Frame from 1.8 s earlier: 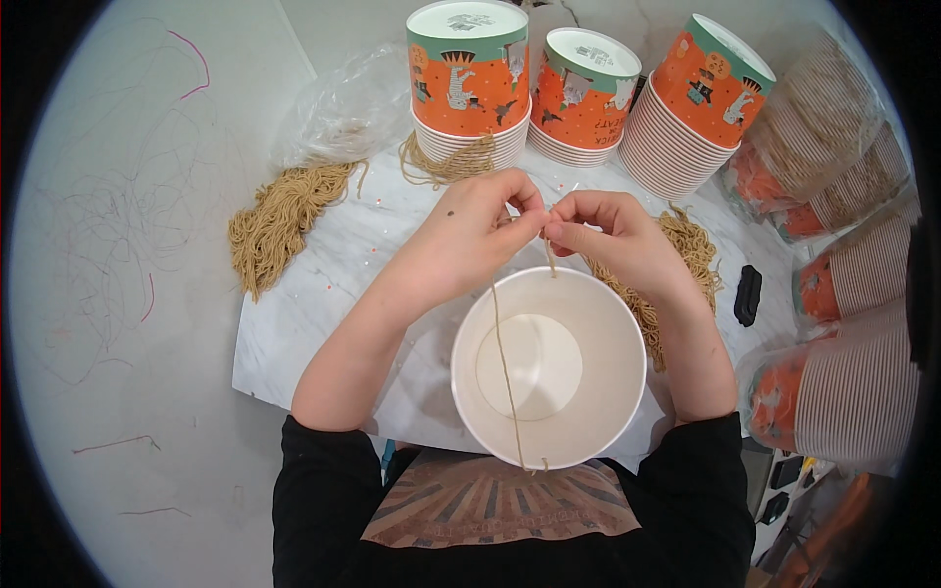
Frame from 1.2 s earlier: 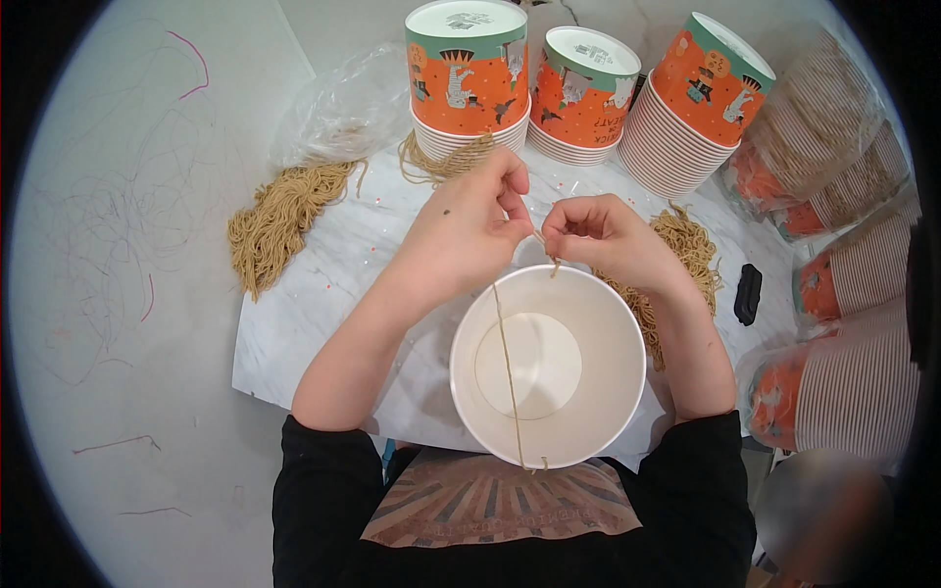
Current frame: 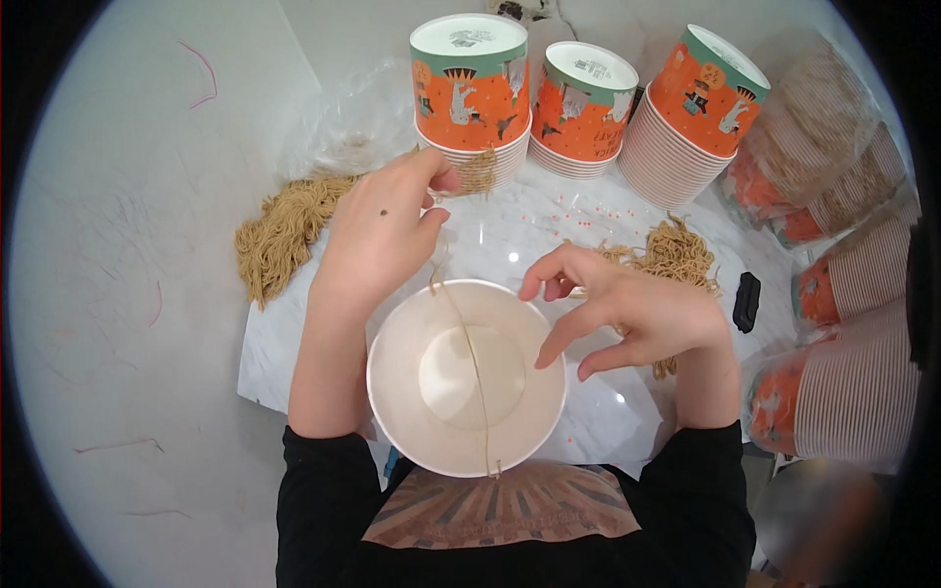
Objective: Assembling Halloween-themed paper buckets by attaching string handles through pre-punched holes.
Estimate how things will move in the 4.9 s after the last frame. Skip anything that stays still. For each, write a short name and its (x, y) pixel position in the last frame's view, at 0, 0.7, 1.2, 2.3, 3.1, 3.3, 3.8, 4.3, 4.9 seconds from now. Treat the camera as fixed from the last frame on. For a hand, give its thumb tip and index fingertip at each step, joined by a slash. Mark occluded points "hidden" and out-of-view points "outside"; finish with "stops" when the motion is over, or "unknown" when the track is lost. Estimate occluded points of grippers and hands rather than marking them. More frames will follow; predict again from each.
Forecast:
orange Halloween paper bucket: (466, 378) (504, 336) (504, 223) (462, 21) (470, 76) stops
tan string handle: (476, 367) (487, 265) hidden (430, 108) hidden hidden hidden hidden hidden
left hand: (435, 213)/(436, 188) (413, 417)/(475, 349) (393, 118)/(438, 113) (372, 109)/(391, 100) (397, 117)/(419, 123) (402, 120)/(420, 126) (373, 125)/(386, 126) (330, 120)/(347, 116) (323, 119)/(340, 115)
right hand: (587, 380)/(557, 363) (583, 306)/(577, 274) (577, 300)/(625, 116) (459, 30)/outside (466, 85)/(513, 13) (466, 88)/(511, 15) (525, 88)/(564, 21) (595, 105)/(598, 86) (601, 85)/(605, 73)

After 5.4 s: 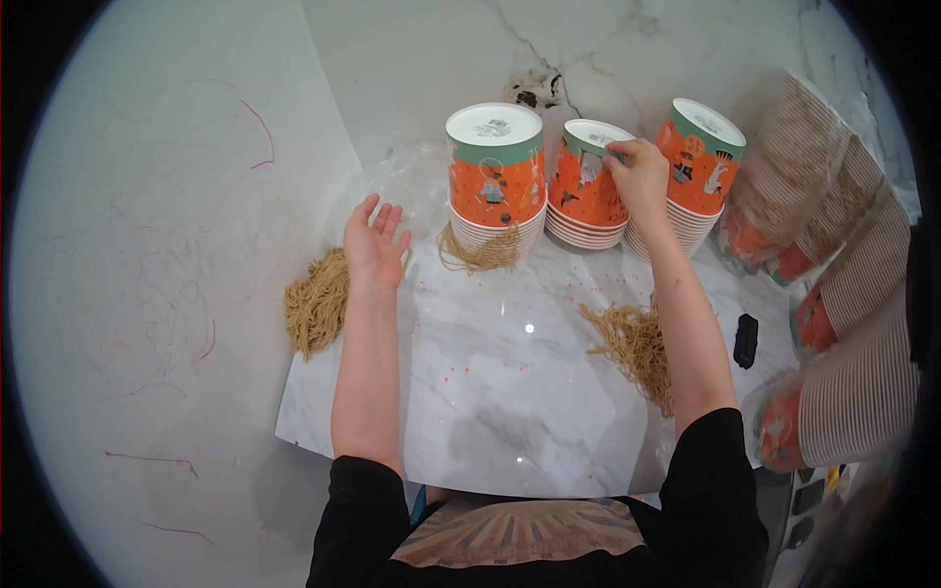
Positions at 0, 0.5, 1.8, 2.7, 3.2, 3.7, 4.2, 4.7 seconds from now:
orange Halloween paper bucket: (593, 173) (614, 107) (548, 288) (537, 290) (527, 283) stops
tan string handle: hidden hidden hidden hidden hidden (591, 351) (589, 375) (533, 349)
left hand: (368, 198)/(376, 195) (381, 192)/(391, 186) (529, 337)/(508, 300) (539, 360)/(491, 305) (523, 358)/(490, 325) (558, 387)/(566, 365) (562, 382)/(565, 372) (431, 348)/(436, 349)
right hand: (608, 158)/(611, 148) (647, 114)/(652, 103) (613, 355)/(618, 347) (617, 368)/(626, 357) (611, 357)/(618, 351) (605, 358)/(610, 351) (589, 382)/(594, 373) (660, 347)/(664, 338)

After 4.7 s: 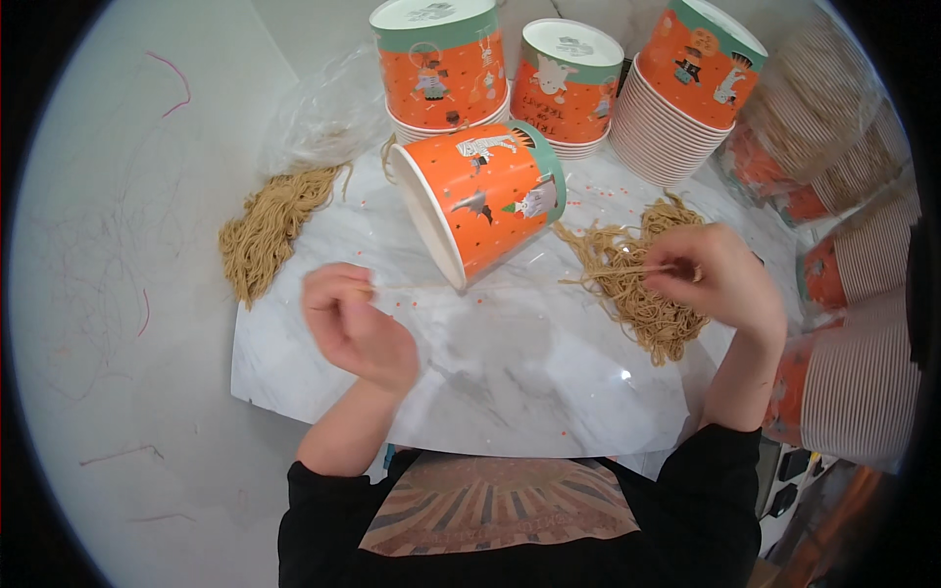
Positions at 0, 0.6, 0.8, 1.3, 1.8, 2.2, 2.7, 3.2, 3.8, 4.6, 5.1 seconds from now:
orange Halloween paper bucket: (479, 198) (479, 198) (479, 198) (479, 198) (479, 198) (466, 195) (451, 210) (451, 218) (446, 223) (511, 254) (553, 366)
tan string handle: (485, 285) (540, 303) (530, 339) (530, 335) (508, 329) (479, 205) (475, 238) (479, 244) (477, 259) (514, 233) (520, 229)
left hand: (354, 290)/(360, 290) (490, 335)/(498, 342) (509, 341)/(514, 342) (498, 339)/(495, 345) (484, 330)/(482, 325) (466, 254)/(434, 191) (489, 288)/(456, 222) (460, 278)/(451, 227) (453, 270)/(456, 264) (494, 234)/(488, 225) (500, 216)/(491, 217)
right hand: (655, 286)/(660, 274) (629, 326)/(622, 257) (518, 372)/(517, 325) (527, 353)/(528, 337) (522, 333)/(517, 320) (498, 204)/(499, 192) (499, 244)/(500, 231) (499, 253)/(495, 237) (500, 264)/(501, 248) (542, 243)/(529, 215) (540, 241)/(535, 228)

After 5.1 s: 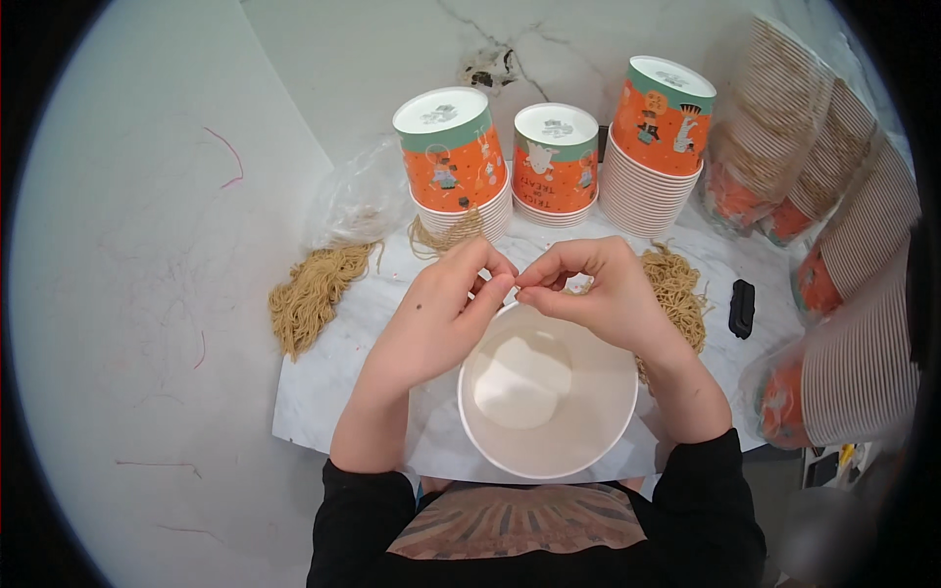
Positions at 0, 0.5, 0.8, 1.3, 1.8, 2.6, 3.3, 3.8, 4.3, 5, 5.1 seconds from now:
orange Halloween paper bucket: (547, 385) (542, 390) (534, 403) (535, 404) (535, 407) (538, 395) stops
tan string handle: (516, 285) (510, 307) (501, 319) (488, 297) (491, 310) (502, 307) (508, 307) (518, 303) (511, 301) (518, 293) (521, 291)
left hand: (501, 277)/(495, 278) (499, 291)/(505, 267) (518, 319)/(546, 275) (469, 301)/(466, 306) (479, 311)/(473, 309) (495, 315)/(486, 306) (507, 309)/(508, 293) (514, 304)/(519, 299) (515, 288)/(513, 288) (512, 290)/(516, 283) (516, 289)/(520, 281)
right hand: (531, 293)/(527, 284) (522, 309)/(523, 307) (519, 324)/(520, 321) (525, 327)/(524, 323) (524, 319)/(521, 313) (530, 292)/(526, 282) (533, 298)/(533, 282) (529, 304)/(533, 289) (518, 309)/(529, 297) (526, 299)/(534, 287) (527, 296)/(535, 285)

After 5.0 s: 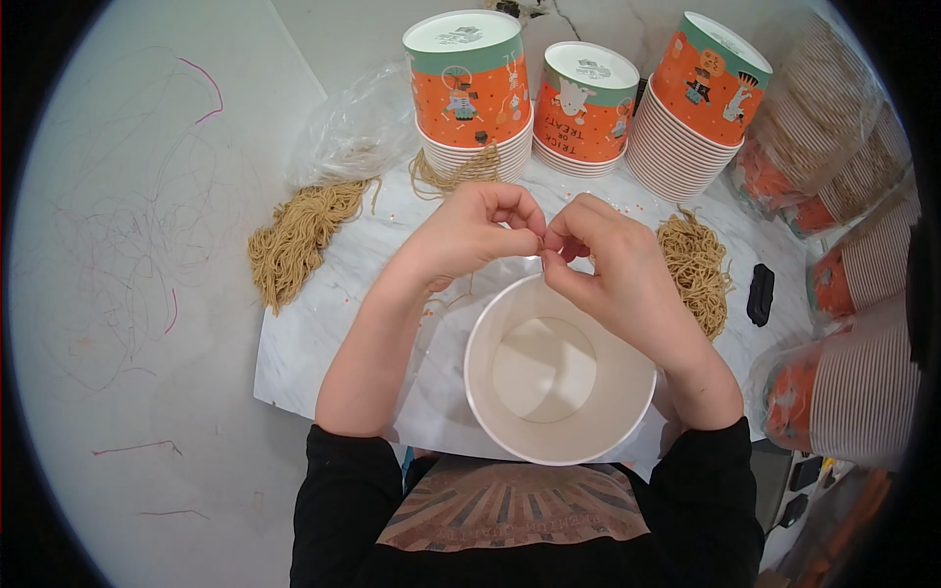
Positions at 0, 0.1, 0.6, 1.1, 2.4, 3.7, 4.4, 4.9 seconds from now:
orange Halloween paper bucket: (560, 366) (560, 365) (571, 334) (572, 330) (567, 325) (567, 330) (565, 335) (567, 355)
tan string handle: (541, 250) (544, 248) (559, 229) (566, 218) (565, 217) (559, 227) (546, 230) (562, 237)
left hand: (533, 245)/(538, 237) (537, 244)/(543, 235) (550, 212)/(551, 204) (557, 209)/(556, 199) (559, 208)/(554, 198) (556, 212)/(550, 219) (536, 214)/(531, 225) (549, 224)/(539, 224)
right hand: (552, 258)/(563, 246) (553, 255)/(564, 243) (568, 228)/(580, 219) (573, 213)/(583, 209) (569, 206)/(574, 208) (562, 215)/(564, 220) (570, 236)/(575, 235) (584, 253)/(589, 255)

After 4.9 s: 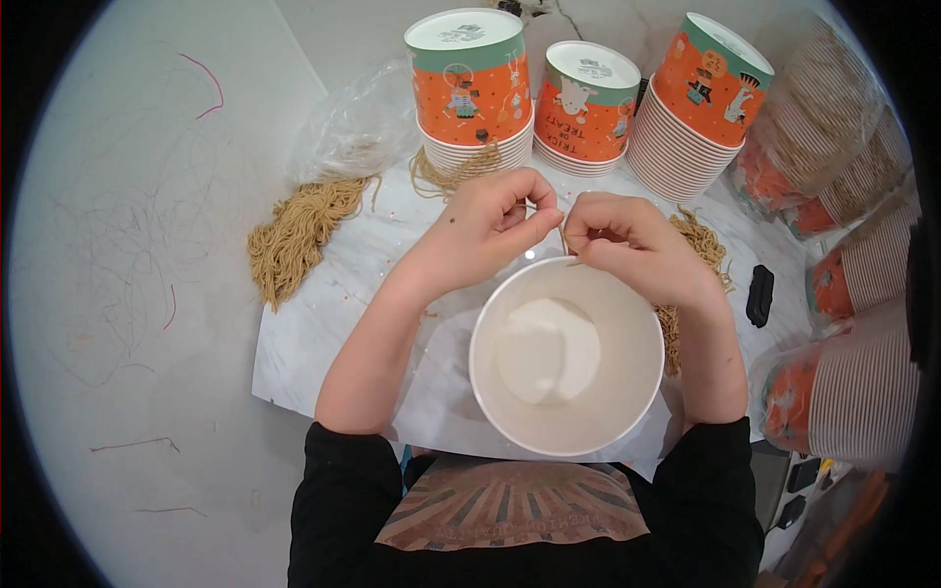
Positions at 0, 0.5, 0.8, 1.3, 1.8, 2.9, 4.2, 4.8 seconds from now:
orange Halloween paper bucket: (566, 354) (566, 359) (553, 366) (555, 357) (556, 357) (552, 364) (532, 382) (483, 289)
tan string handle: (562, 235) (561, 233) (546, 244) (541, 238) (536, 233) (499, 241) (589, 230) (593, 178)
left hand: (549, 222)/(539, 222) (547, 213)/(544, 210) (539, 230)/(529, 231) (533, 216)/(531, 221) (529, 233)/(532, 212) (480, 227)/(472, 213) (534, 298)/(531, 281) (456, 212)/(453, 197)
right hand: (584, 252)/(588, 254) (585, 258)/(590, 259) (560, 247)/(568, 257) (540, 226)/(543, 234) (544, 233)/(546, 242) (549, 258)/(545, 265) (669, 127)/(659, 132) (773, 134)/(769, 142)

